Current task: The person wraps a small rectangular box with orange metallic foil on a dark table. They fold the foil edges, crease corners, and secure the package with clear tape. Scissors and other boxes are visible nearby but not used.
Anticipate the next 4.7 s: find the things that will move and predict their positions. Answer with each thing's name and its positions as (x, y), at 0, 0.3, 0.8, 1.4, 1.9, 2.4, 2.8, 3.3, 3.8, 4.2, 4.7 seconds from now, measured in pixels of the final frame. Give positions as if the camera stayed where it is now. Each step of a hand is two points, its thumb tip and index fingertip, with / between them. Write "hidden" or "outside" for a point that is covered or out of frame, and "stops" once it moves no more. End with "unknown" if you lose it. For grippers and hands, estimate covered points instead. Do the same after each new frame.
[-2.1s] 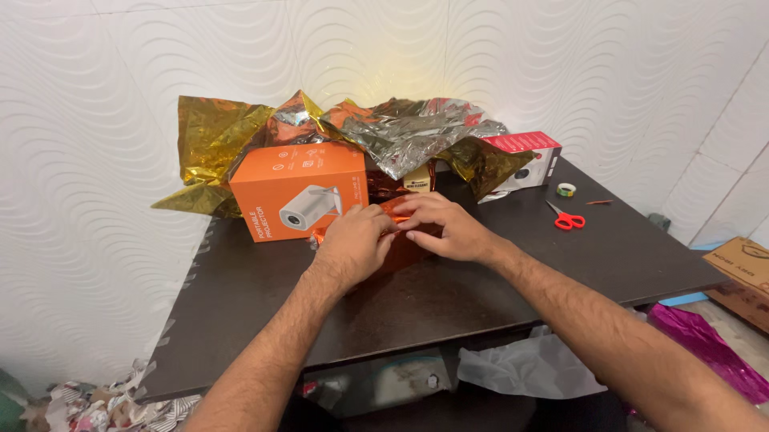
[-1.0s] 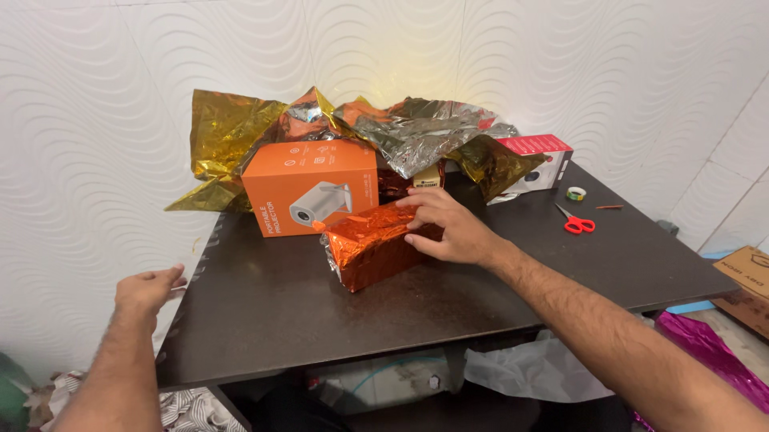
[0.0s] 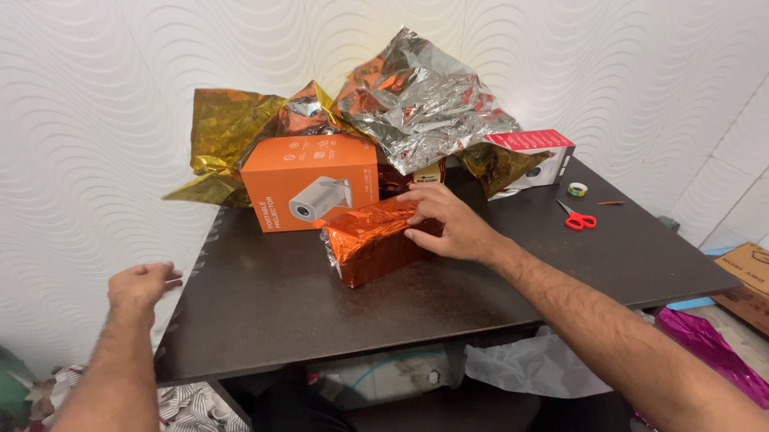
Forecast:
piece of clear tape: hidden hidden hidden hidden (179, 310) (239, 284) (300, 258) (400, 216) (399, 215) (400, 213) (405, 218)
left hand: (169, 265)/(171, 269) (171, 272)/(178, 302) (183, 284)/(183, 293) (178, 291)/(183, 301) (175, 297)/(183, 303) (153, 304)/(153, 314) (300, 187)/(298, 183) (400, 220)/(404, 209) (398, 218)/(405, 203) (404, 222)/(403, 203) (405, 221)/(400, 206)
right hand: (412, 236)/(417, 227) (412, 236)/(416, 226) (412, 236)/(416, 226) (414, 233)/(419, 225) (412, 231)/(417, 224) (413, 231)/(418, 224) (413, 235)/(420, 227) (433, 227)/(417, 227) (434, 227)/(417, 224) (434, 228)/(408, 210) (414, 220)/(412, 225)

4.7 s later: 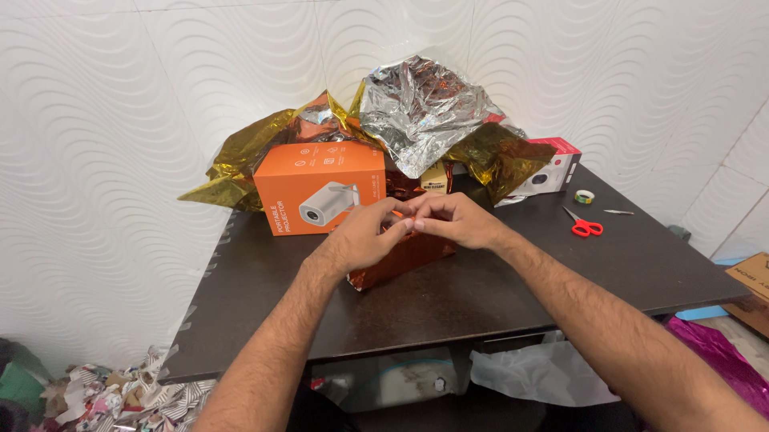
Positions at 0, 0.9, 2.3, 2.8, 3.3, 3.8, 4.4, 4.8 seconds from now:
left hand: (410, 225)/(405, 211) (387, 209)/(388, 200) (412, 239)/(400, 236) (401, 232)/(394, 233) (397, 233)/(397, 229) (390, 226)/(393, 219) (407, 248)/(407, 226) (406, 238)/(397, 233)
right hand: (419, 225)/(417, 230) (422, 218)/(416, 223) (425, 211)/(427, 216) (424, 209)/(425, 216) (424, 212)/(426, 217) stops

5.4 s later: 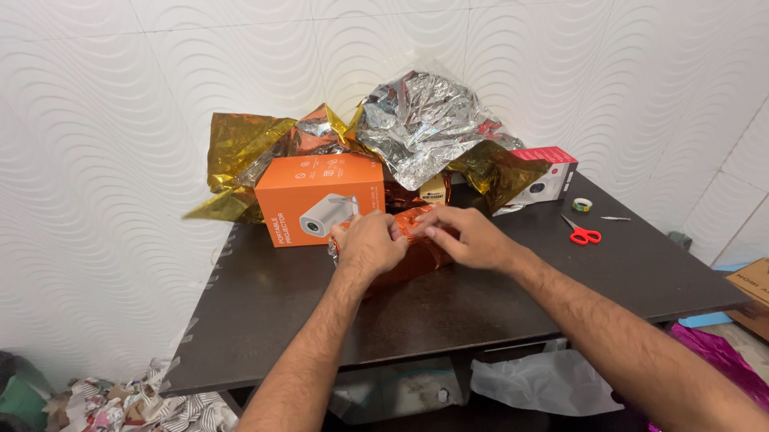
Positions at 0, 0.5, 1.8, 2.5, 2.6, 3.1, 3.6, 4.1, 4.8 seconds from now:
right hand: (429, 232)/(418, 225) (428, 205)/(429, 200) (425, 229)/(424, 226) (423, 222)/(422, 222) (423, 221)/(422, 221) (427, 229)/(426, 221) (428, 246)/(419, 235) (419, 250)/(415, 240) (435, 235)/(409, 243)

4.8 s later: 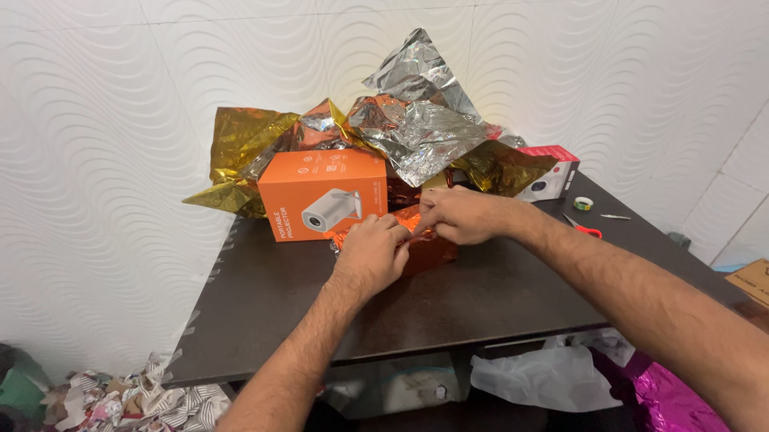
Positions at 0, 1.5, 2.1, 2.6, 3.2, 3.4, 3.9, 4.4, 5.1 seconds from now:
left hand: (403, 247)/(402, 239) (404, 246)/(404, 237) (410, 239)/(404, 228) (410, 245)/(402, 226) (409, 248)/(404, 227) (410, 245)/(405, 227) (408, 244)/(399, 222) (239, 220)/(222, 216) (206, 270)/(201, 277)
right hand: (440, 230)/(414, 237) (425, 242)/(418, 233) (422, 248)/(419, 231) (419, 246)/(417, 229) (420, 250)/(417, 229) stops

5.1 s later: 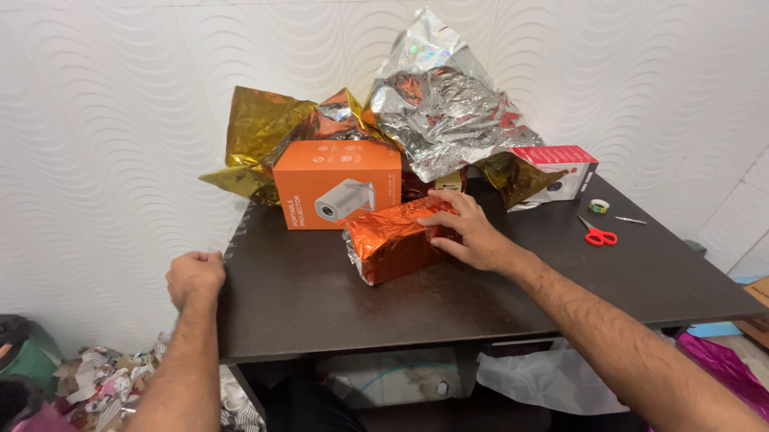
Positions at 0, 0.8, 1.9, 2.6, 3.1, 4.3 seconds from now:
piece of clear tape: (226, 256) (323, 206) hidden hidden (428, 221) (416, 229)
left hand: (218, 255)/(213, 262) (324, 207)/(317, 202) (428, 233)/(422, 218) (426, 233)/(425, 220) (417, 227)/(412, 205) (387, 231)/(389, 226)
right hand: (437, 245)/(423, 223) (436, 240)/(423, 219) (448, 236)/(431, 219) (436, 216)/(431, 209) (445, 216)/(439, 210) (424, 236)/(424, 234)

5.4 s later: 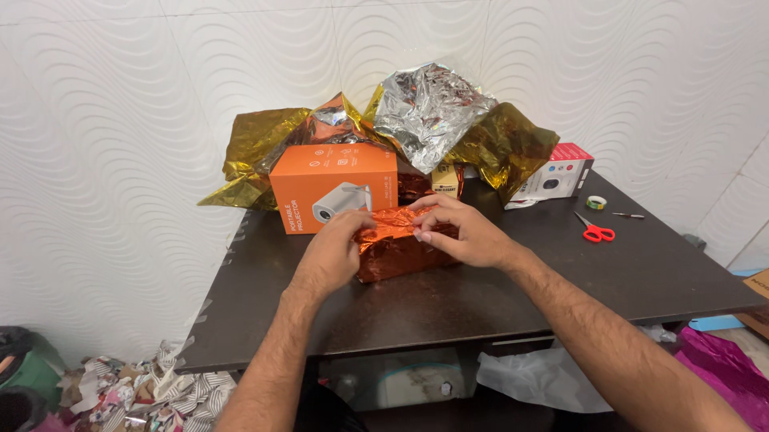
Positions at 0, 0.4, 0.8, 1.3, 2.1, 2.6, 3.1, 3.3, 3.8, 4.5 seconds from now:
piece of clear tape: (418, 234) (418, 235) (403, 254) (399, 249) (405, 244) (410, 238) (407, 244) (406, 248) (403, 248) (402, 243)
left hand: (354, 241)/(371, 224) (389, 244)/(383, 235) (387, 239)/(378, 237) (385, 238)/(378, 234) (375, 241)/(394, 225) (406, 248)/(404, 243) (387, 255)/(381, 224) (383, 258)/(387, 229) (386, 254)/(387, 228) (402, 254)/(395, 252)
right hand: (423, 238)/(425, 240) (421, 240)/(425, 240) (409, 261)/(411, 256) (415, 267)/(411, 257) (415, 252)/(412, 250) (418, 239)/(416, 233) (411, 250)/(412, 240) stops

